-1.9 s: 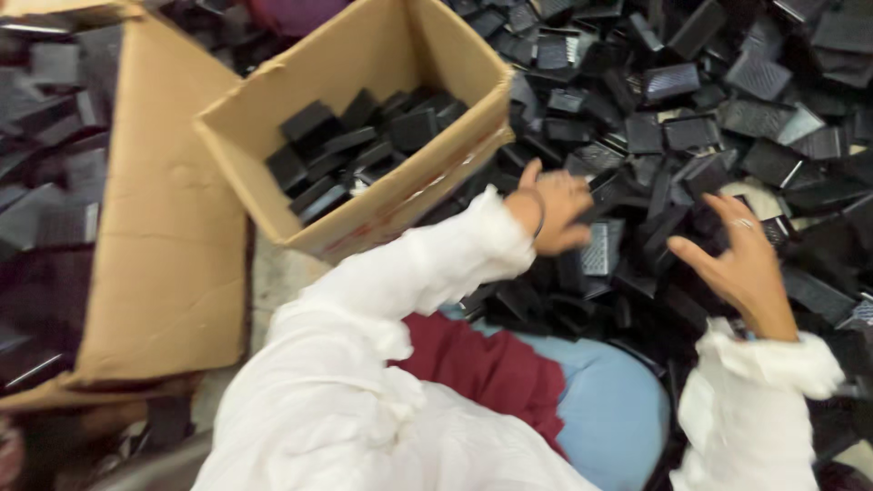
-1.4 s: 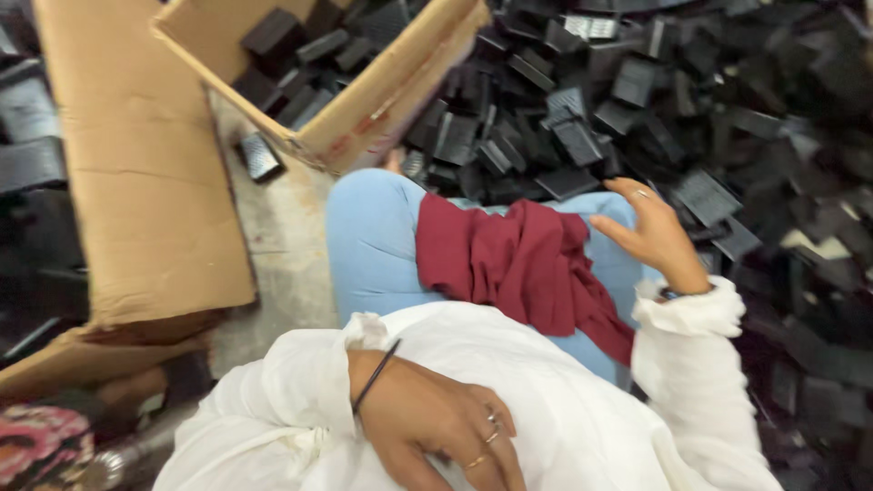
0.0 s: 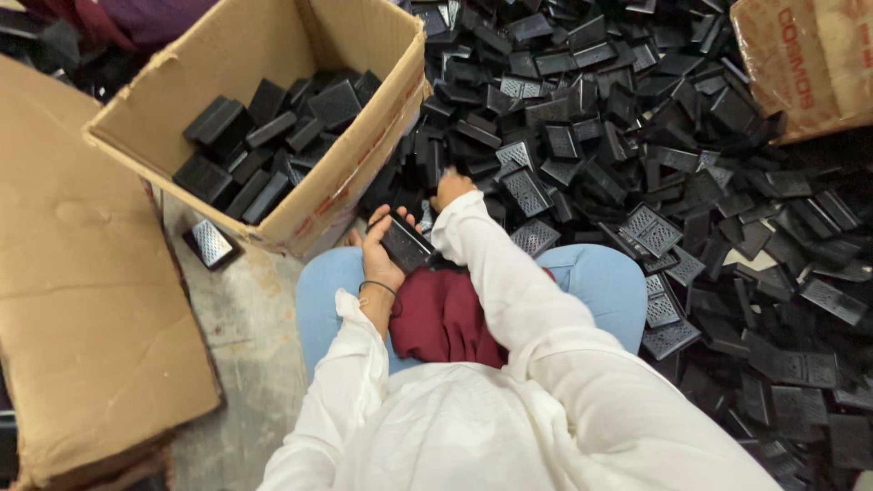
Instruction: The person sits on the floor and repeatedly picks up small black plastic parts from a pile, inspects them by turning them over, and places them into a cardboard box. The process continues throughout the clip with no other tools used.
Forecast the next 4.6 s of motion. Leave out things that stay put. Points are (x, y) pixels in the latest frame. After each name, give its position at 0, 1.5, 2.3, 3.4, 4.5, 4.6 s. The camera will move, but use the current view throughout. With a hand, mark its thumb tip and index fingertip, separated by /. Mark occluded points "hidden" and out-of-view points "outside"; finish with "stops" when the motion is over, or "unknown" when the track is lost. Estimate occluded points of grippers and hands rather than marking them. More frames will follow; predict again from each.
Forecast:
black plastic case: (404, 243) (431, 231) (409, 199) hidden hidden hidden
black perforated plastic case: hidden hidden hidden (423, 243) (447, 209) (442, 212)
left hand: (388, 219)/(386, 206) (409, 214)/(421, 189) (421, 230)/(410, 218) (410, 214)/(399, 189) (431, 199)/(440, 206) (388, 199)/(421, 197)
right hand: (428, 186)/(447, 161) (429, 266)/(438, 236) (464, 249)/(462, 231) (445, 228)/(445, 228) (444, 241)/(464, 203) (438, 240)/(452, 204)

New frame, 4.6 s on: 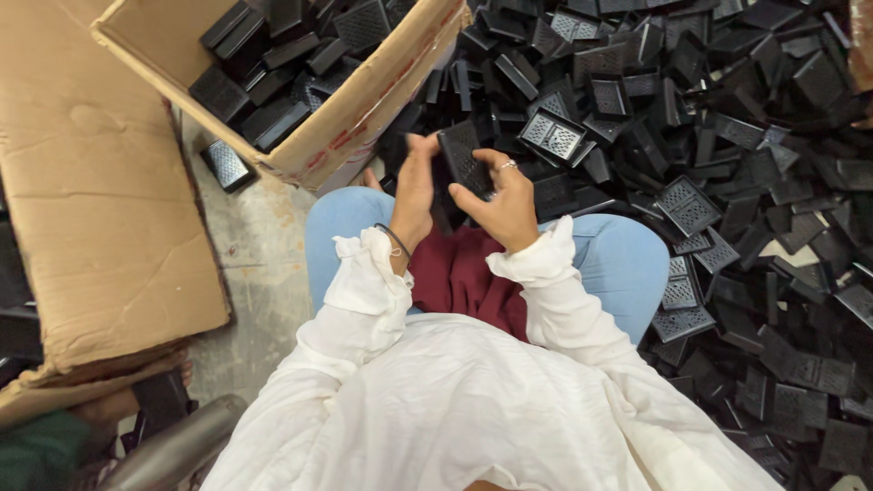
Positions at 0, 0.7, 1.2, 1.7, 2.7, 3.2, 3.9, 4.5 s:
black perforated plastic case: (464, 161) (440, 186) (423, 190) (364, 160) (220, 86) stops
black perforated plastic case: hidden hidden hidden hidden (420, 196) (464, 157) (452, 174) (441, 175)
left hand: (409, 140)/(445, 141) (442, 162)/(438, 140) (416, 171)/(419, 131) outside (415, 145)/(424, 146) (448, 137)/(462, 149) (470, 169)/(458, 137) (443, 166)/(432, 140)
right hand: (455, 191)/(475, 154) (437, 225)/(448, 182) (460, 207)/(454, 185) (551, 150)/(552, 141) (524, 148)/(534, 147) (457, 189)/(487, 147) (451, 221)/(461, 174) (472, 202)/(474, 186)

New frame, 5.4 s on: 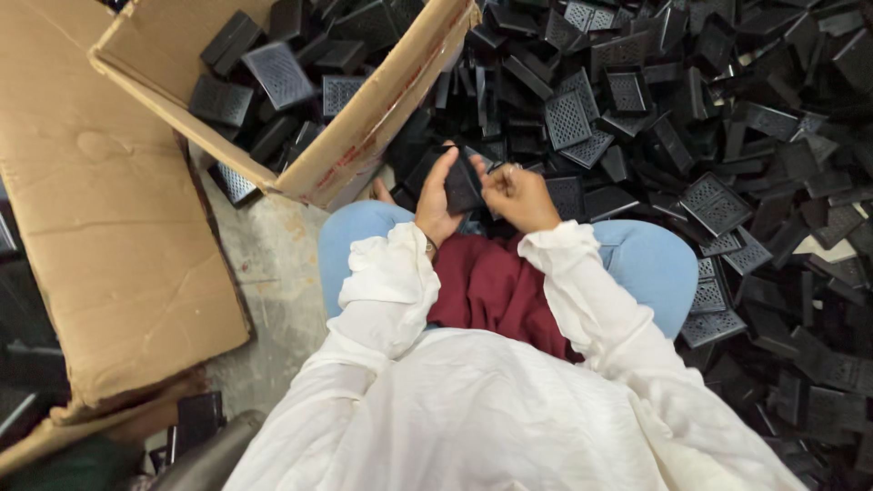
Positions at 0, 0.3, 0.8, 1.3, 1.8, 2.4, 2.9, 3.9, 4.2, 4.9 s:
black perforated plastic case: (462, 181) (445, 185) (484, 149) (452, 193) (462, 227) (452, 225) (342, 108) (246, 70) stops
black perforated plastic case: hidden hidden hidden hidden hidden hidden hidden hidden (490, 165) (418, 186)
left hand: (449, 153)/(468, 155) (444, 173)/(433, 143) (463, 150)/(473, 148) (385, 158)/(438, 147) (433, 177)/(453, 155) (455, 204)/(446, 161) (373, 101)/(356, 88) (450, 150)/(453, 148) (454, 155)/(462, 143) (408, 145)/(416, 140)
right hand: (486, 183)/(489, 178) (447, 95)/(438, 79) (502, 158)/(517, 139) (459, 217)/(477, 162) (458, 248)/(464, 199) (476, 244)/(474, 203) (495, 196)/(504, 174) (524, 165)/(536, 156) (511, 162)/(516, 151) (474, 129)/(490, 124)

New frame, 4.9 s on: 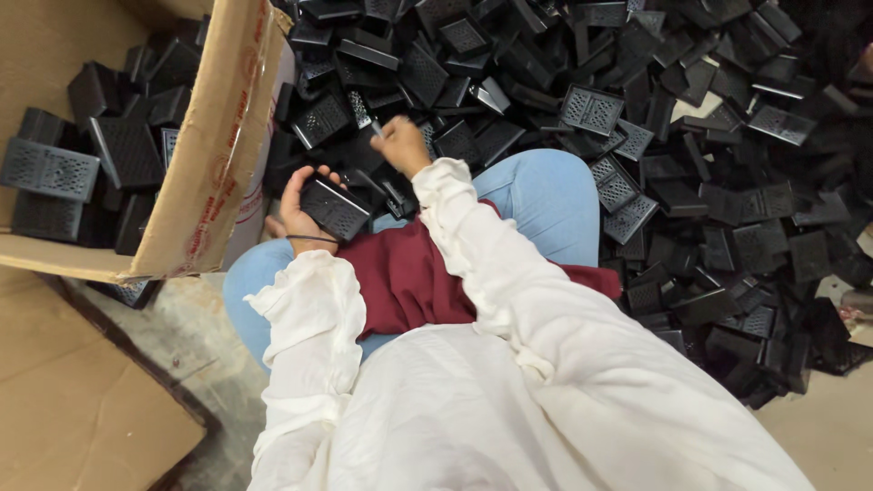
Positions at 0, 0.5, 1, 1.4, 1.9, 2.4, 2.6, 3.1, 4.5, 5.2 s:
black perforated plastic case: (334, 209) (315, 165) (346, 185) (349, 193) (345, 209) (224, 133) (197, 132) (121, 127) stops
black perforated plastic case: hidden hidden hidden hidden hidden hidden hidden hidden (364, 157) (361, 185)
left hand: (298, 174)/(305, 167) (324, 170)/(325, 168) (263, 171)/(319, 137) (350, 182)/(331, 153) (340, 200)/(322, 152) (254, 145)/(179, 100) (209, 73)/(85, 71) (355, 162)/(332, 146) (327, 159)/(343, 149) (284, 168)/(335, 141)
right hand: (356, 133)/(371, 122) (339, 203)/(344, 156) (356, 226)/(353, 184) (362, 235)/(356, 191) (383, 200)/(373, 186) (394, 156)/(400, 147) (417, 140)/(430, 127) (371, 201)/(366, 192) (368, 196)/(367, 145) (365, 224)/(362, 181)

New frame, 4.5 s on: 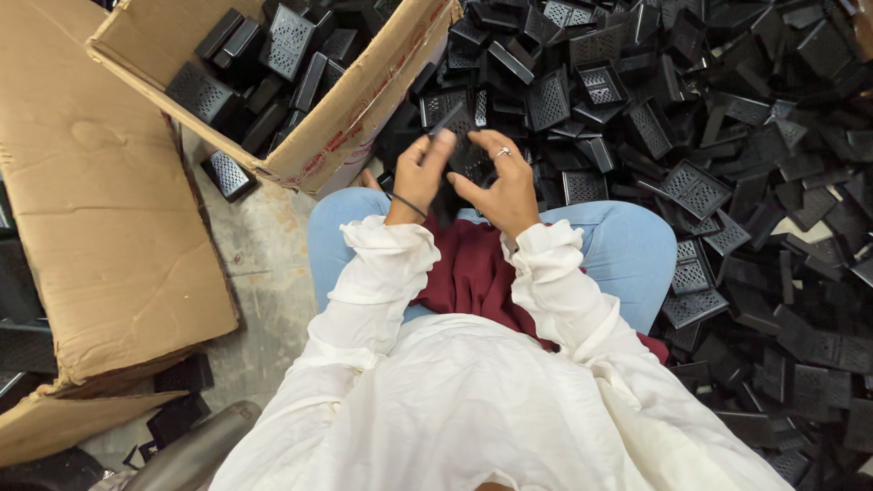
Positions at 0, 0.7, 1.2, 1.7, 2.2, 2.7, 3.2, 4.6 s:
black perforated plastic case: (461, 147) (447, 170) (426, 180) (452, 221) (372, 138) (285, 47) stops
black plastic case: hidden hidden hidden (507, 164) (506, 159) (471, 169) (428, 186) (451, 177)
left hand: (433, 135)/(448, 133) (395, 128)/(445, 123) (417, 149)/(426, 121) (454, 230)/(453, 205) (376, 87)/(387, 84) (423, 156)/(447, 185) (395, 148)/(399, 147) (402, 142)/(446, 133)
right hand: (455, 180)/(474, 136) (443, 204)/(455, 166) (460, 190)/(454, 167) (469, 200)/(462, 185) (503, 167)/(500, 158) (475, 198)/(475, 190) (444, 162)/(464, 143) (444, 207)/(460, 170)

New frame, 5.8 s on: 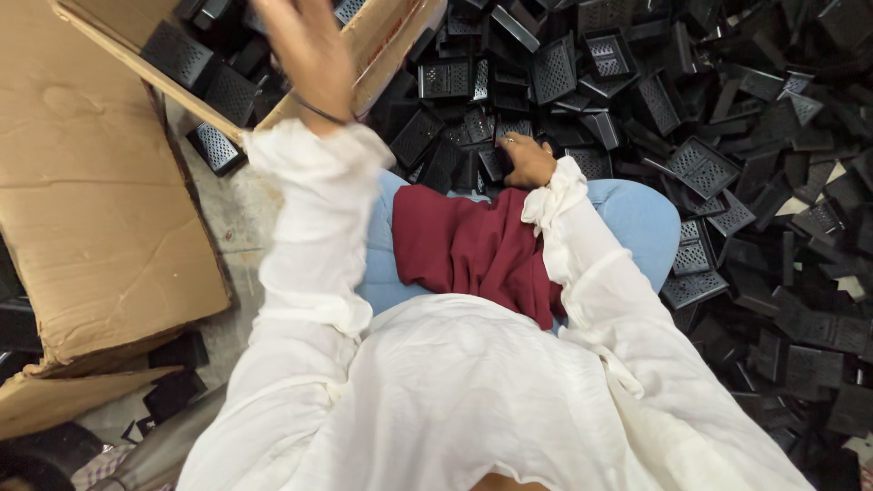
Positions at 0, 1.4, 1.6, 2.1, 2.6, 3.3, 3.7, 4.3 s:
black plastic case: hidden (449, 189) (469, 161) (448, 149) (440, 151) (347, 58) outside outside
black plastic case: hidden hidden hidden (522, 134) (522, 134) (519, 133) (539, 130) (448, 145)
right hand: (504, 177)/(497, 135) (522, 135)/(524, 127) (481, 187)/(482, 151) (445, 185)/(459, 151) (445, 191)/(453, 157) (499, 149)/(534, 110) (522, 147)/(550, 121) (440, 172)/(457, 136)

